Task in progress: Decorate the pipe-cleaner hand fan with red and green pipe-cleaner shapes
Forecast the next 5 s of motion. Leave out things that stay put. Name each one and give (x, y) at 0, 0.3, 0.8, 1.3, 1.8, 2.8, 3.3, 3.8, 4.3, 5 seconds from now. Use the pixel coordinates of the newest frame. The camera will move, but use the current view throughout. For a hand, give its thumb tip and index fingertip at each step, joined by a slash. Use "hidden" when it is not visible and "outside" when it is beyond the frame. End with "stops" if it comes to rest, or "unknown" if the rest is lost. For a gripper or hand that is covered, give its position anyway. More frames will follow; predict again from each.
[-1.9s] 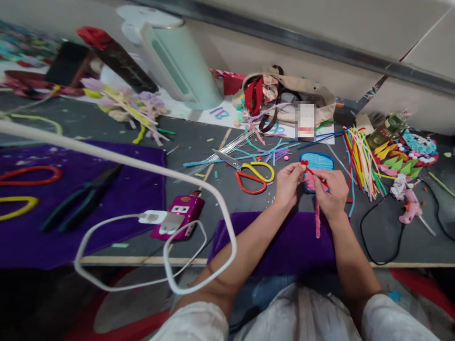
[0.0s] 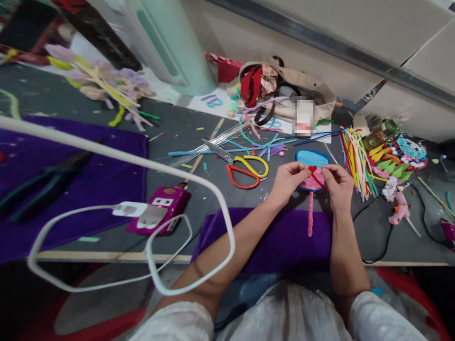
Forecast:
left hand: (314, 171)/(310, 175) (319, 174)/(312, 178) (317, 172)/(315, 175) (312, 170)/(308, 172) (318, 173)/(313, 175) (316, 174)/(313, 175) (319, 176)/(315, 180) (321, 178)/(315, 180) (315, 173)/(311, 174) (312, 172)/(308, 174)

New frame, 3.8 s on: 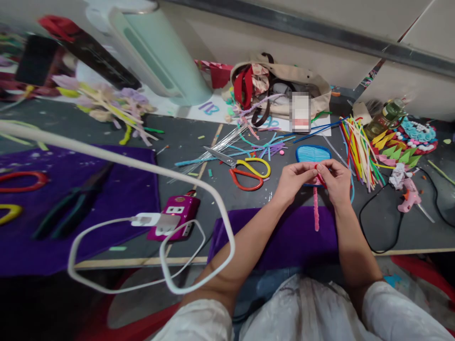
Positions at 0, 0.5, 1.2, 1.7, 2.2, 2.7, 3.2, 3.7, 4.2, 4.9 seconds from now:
left hand: (321, 171)/(315, 174) (314, 167)/(310, 169) (311, 166)/(307, 169) (314, 168)/(312, 168) (313, 166)/(311, 164) (312, 165)/(310, 168) (313, 167)/(311, 167) (308, 161)/(307, 170) (312, 166)/(310, 165) (314, 168)/(310, 170)
right hand: (318, 166)/(318, 168) (322, 162)/(318, 162) (317, 165)/(315, 165) (317, 165)/(314, 166) (314, 168)/(311, 169) (317, 168)/(314, 168) (319, 166)/(316, 167) (317, 166)/(312, 169) (313, 168)/(308, 173) (316, 168)/(314, 169)

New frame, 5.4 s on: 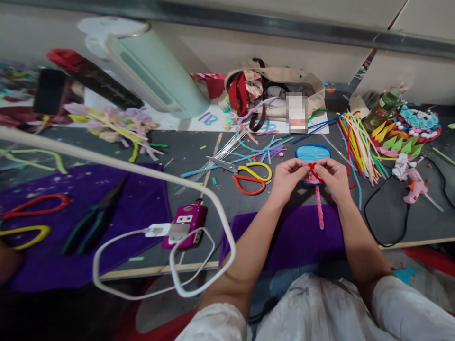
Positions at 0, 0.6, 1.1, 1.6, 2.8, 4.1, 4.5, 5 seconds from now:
long red pipe cleaner: (316, 170) (315, 167) (316, 167) (319, 168) (314, 166) (312, 161) (336, 149) (336, 147)
left hand: (312, 168)/(309, 170) (313, 167)/(312, 167) (310, 166)/(310, 165) (312, 166)/(311, 165) (310, 164)/(308, 167) (301, 157)/(300, 160) (308, 162)/(309, 164) (307, 164)/(308, 167)

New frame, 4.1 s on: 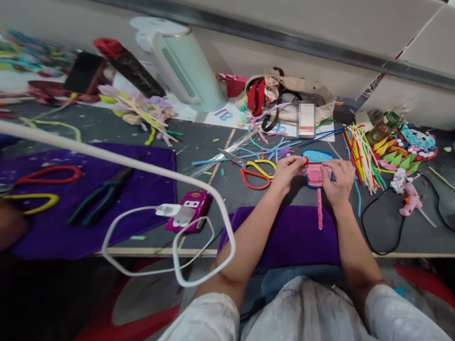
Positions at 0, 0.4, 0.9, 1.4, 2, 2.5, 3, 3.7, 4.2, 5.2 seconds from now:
long red pipe cleaner: (318, 164) (341, 155) (341, 154) (341, 151) (345, 148) (268, 83) (197, 95) (232, 103) (263, 106) (283, 123)
red and yellow handled scissors: (250, 169) (250, 169) (250, 169) (250, 169) (250, 169) (250, 169) (257, 166) (265, 167) (301, 174) (280, 167)
left hand: (309, 159)/(307, 162) (315, 164)/(314, 167) (314, 166)/(314, 170) (315, 163)/(314, 168) (319, 168)/(316, 171) (279, 144)/(277, 147) (234, 138)/(236, 144) (231, 138)/(229, 138) (244, 139)/(241, 139) (257, 143)/(254, 142)
right hand: (321, 168)/(320, 166) (321, 165)/(321, 170) (322, 165)/(325, 172) (320, 166)/(321, 172) (320, 166)/(320, 171) (308, 169)/(307, 166) (256, 183)/(255, 172) (268, 171)/(266, 161) (289, 190)/(291, 172) (266, 172)/(273, 167)

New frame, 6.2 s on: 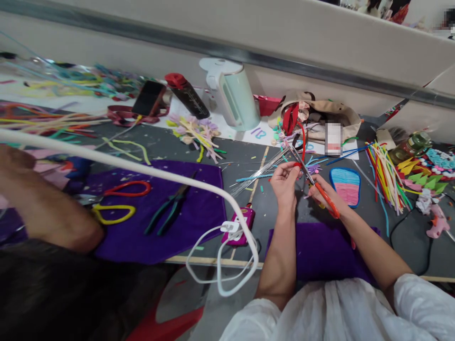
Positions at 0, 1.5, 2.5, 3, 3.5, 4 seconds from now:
long red pipe cleaner: (304, 140) (273, 173) stops
small red pipe-cleaner heart: hidden (332, 180) (339, 171) (338, 169) (339, 171) (338, 176)
red and yellow handled scissors: (315, 185) (313, 205) stops
left hand: (299, 166)/(294, 164) (334, 183)/(334, 178) (330, 181)/(333, 181) (333, 174)/(334, 172) (333, 174)/(334, 173) (328, 172)/(328, 170)
right hand: (309, 189)/(307, 185) (340, 183)/(339, 185) (340, 171)/(338, 174) (341, 171)/(336, 170) (338, 173)/(335, 173) (353, 172)/(350, 171)

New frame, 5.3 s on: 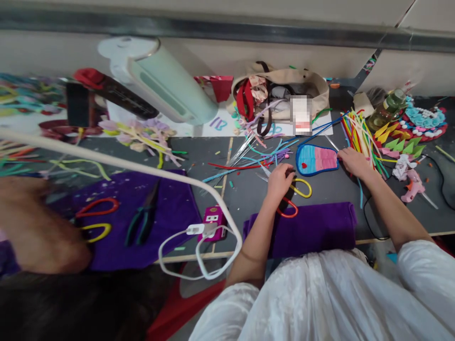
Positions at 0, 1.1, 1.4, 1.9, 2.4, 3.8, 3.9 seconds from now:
pink hot glue gun: (414, 187) (414, 187) (414, 187) (414, 186) hidden (327, 167) (327, 167)
left hand: (293, 174)/(294, 171) (304, 168)/(304, 164) (304, 167)/(304, 165) (302, 169)/(302, 163) (302, 170)/(301, 166) (299, 166)/(301, 164) (298, 166)/(300, 164)
right hand: (344, 159)/(338, 159) (333, 181)/(329, 180) (344, 193)/(339, 193) (406, 190)/(412, 196) unknown

